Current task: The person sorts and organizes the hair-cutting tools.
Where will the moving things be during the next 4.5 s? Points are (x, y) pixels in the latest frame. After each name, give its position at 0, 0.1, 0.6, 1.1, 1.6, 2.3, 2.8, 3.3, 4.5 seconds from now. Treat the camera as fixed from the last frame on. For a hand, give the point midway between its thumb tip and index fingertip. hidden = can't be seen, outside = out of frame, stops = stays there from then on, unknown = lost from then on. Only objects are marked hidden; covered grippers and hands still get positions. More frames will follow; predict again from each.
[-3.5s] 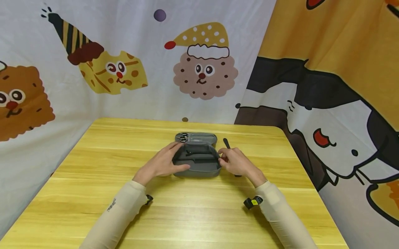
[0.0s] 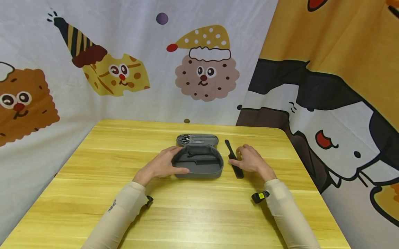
black handled comb: (234, 159) (234, 159) (235, 157) (234, 154) (231, 154) (234, 149) (241, 143) (234, 139) (213, 152)
right hand: (234, 157) (234, 158) (237, 159) (239, 158) (240, 155) (243, 150) (251, 145) (247, 141) (229, 151)

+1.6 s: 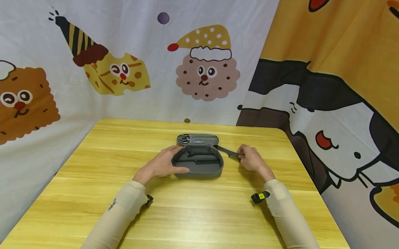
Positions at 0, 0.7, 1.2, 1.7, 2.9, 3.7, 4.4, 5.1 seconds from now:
black handled comb: (232, 154) (234, 149) (242, 143) (235, 138) (216, 150) (204, 160) (202, 161) (201, 162)
right hand: (240, 155) (243, 150) (251, 145) (247, 141) (229, 151) (219, 159) stops

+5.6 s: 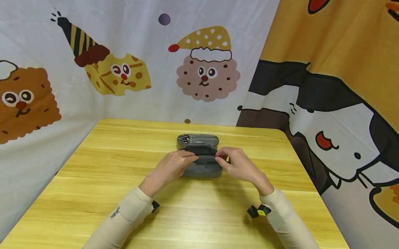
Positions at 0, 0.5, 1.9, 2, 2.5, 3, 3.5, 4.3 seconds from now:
black handled comb: (201, 160) (199, 158) (193, 150) (193, 150) (195, 153) (196, 155) (196, 159) (197, 162)
left hand: (195, 161) (191, 159) (177, 151) (177, 151) (179, 153) (179, 155) (178, 159) (184, 163)
right hand: (216, 160) (218, 154) (228, 148) (227, 150) (222, 156) stops

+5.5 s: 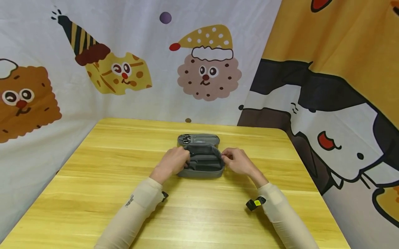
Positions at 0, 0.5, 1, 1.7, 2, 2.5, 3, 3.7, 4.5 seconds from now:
left hand: (189, 165) (188, 167) (189, 166) (194, 162) (195, 143) (185, 134) (182, 131) (179, 140) (180, 137)

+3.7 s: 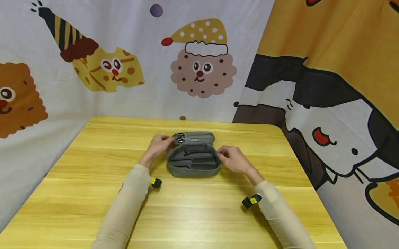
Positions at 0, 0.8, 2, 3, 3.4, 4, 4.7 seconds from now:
left hand: (174, 138) (174, 135) (175, 135) (175, 148) (174, 151) (174, 152) (190, 157)

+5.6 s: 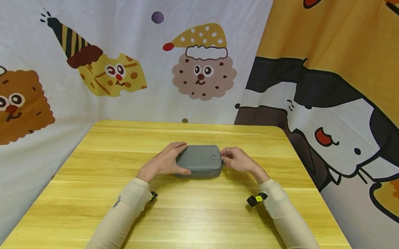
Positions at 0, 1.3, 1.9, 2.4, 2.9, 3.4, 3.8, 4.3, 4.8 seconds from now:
right hand: (221, 158) (220, 146) (216, 145) (213, 145) (212, 147) (213, 149) (215, 148) (219, 148) (224, 152)

